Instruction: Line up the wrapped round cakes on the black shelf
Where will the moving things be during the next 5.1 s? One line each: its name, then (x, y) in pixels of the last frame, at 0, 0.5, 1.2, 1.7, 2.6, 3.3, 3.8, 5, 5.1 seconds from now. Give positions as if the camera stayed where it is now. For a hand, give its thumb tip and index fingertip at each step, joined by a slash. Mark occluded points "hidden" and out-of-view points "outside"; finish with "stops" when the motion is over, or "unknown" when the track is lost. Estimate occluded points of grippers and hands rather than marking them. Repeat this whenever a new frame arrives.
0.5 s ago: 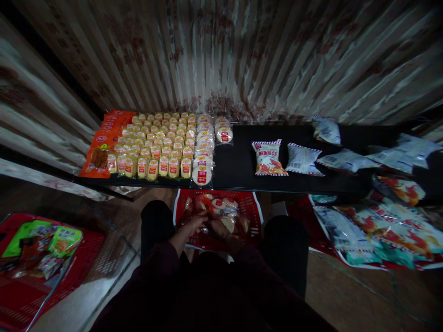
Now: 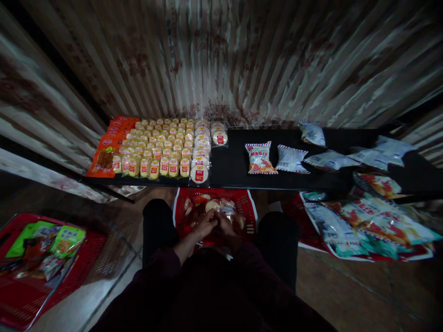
wrapped round white cake with red label: (213, 207) (213, 205) (217, 202) (222, 201) (223, 185) (230, 175) (230, 168) (223, 165) (223, 164)
left hand: (218, 223)/(218, 211) (215, 214)/(213, 206) (215, 209)/(217, 203) (219, 203)/(221, 196) (216, 184)/(218, 182) (224, 181)/(220, 166) (227, 178)/(228, 168) (221, 168)/(221, 164) (221, 168)/(221, 164)

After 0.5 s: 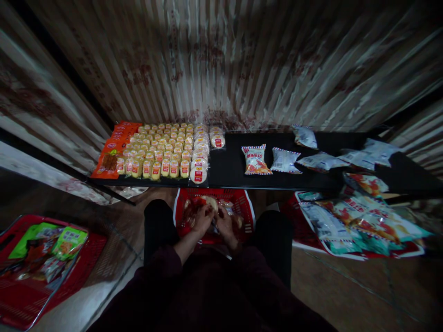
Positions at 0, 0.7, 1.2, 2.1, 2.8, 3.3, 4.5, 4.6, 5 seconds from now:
wrapped round white cake with red label: (211, 205) (215, 202) (220, 200) (221, 185) (227, 175) (227, 169) (221, 166) (221, 165) (222, 161)
left hand: (213, 213)/(212, 206) (214, 208)/(215, 202) (216, 201)/(218, 195) (214, 184)/(216, 182) (221, 181)/(217, 167) (224, 178)/(225, 169) (219, 169)/(219, 165) (218, 168)/(219, 166) (220, 167)/(222, 164)
right hand: (214, 210)/(213, 207) (216, 212)/(216, 205) (229, 199)/(231, 193) (230, 185)/(228, 181) (235, 179)/(234, 175) (231, 175)/(230, 169) (233, 178)/(228, 170) (233, 177)/(228, 170) (227, 170)/(223, 163)

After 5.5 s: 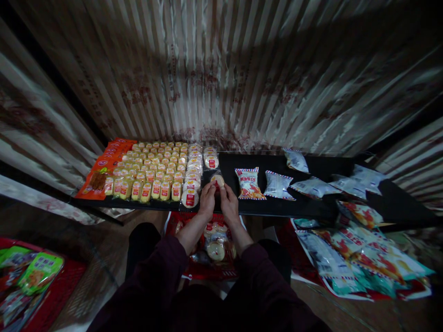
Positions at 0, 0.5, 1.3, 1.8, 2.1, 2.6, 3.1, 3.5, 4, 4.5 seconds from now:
wrapped round white cake with red label: (217, 181) (219, 182) (217, 180) (217, 177) (217, 176) (215, 171) (214, 167) stops
left hand: (212, 187)/(217, 182) (213, 192)/(214, 183) (212, 190)/(213, 181) (211, 188)/(214, 179) (212, 187)/(214, 177) (214, 182)/(214, 172) (214, 177)/(213, 168) (216, 175)/(213, 167) (216, 176)/(216, 168) (215, 178)/(217, 169)
right hand: (223, 188)/(221, 183) (226, 186)/(226, 181) (222, 187)/(224, 180) (222, 184)/(223, 178) (222, 182)/(223, 177) (221, 177)/(221, 172) (220, 174)/(220, 169) (218, 174)/(218, 169) (218, 175)/(220, 170) (219, 168)/(221, 163)

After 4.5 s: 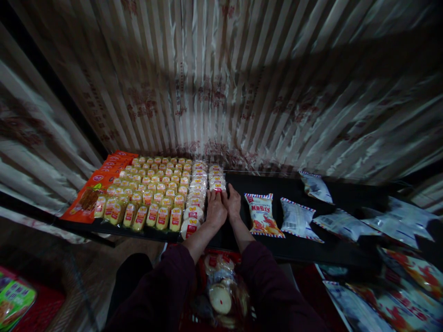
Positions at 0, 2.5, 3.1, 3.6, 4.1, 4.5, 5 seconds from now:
left hand: (220, 204)/(222, 193) (227, 198)/(223, 182) (224, 195)/(222, 180) (226, 197)/(224, 181) (228, 208)/(225, 191) (221, 224)/(221, 207) (194, 244)/(198, 222)

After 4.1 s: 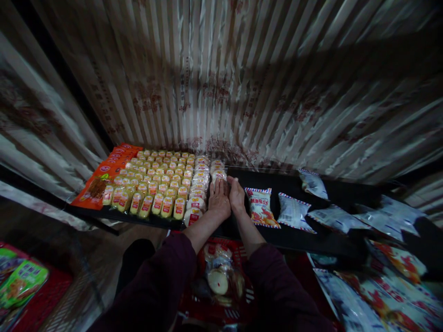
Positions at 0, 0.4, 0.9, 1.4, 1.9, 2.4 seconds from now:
left hand: (229, 200)/(226, 184) (222, 214)/(222, 199) (197, 231)/(201, 211) (196, 228)/(201, 209) (200, 226)/(201, 208) (200, 226)/(201, 209)
right hand: (237, 179)/(227, 178) (231, 194)/(219, 191) (212, 210)/(204, 204) (211, 210)/(203, 204) (208, 211)/(202, 204) (206, 218)/(205, 205)

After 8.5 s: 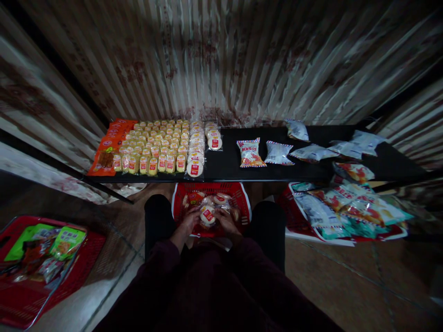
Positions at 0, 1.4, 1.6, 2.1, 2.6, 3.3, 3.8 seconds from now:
wrapped round white cake with red label: (208, 215) (208, 209) (208, 208) (209, 205) (208, 204) (207, 210) (208, 212)

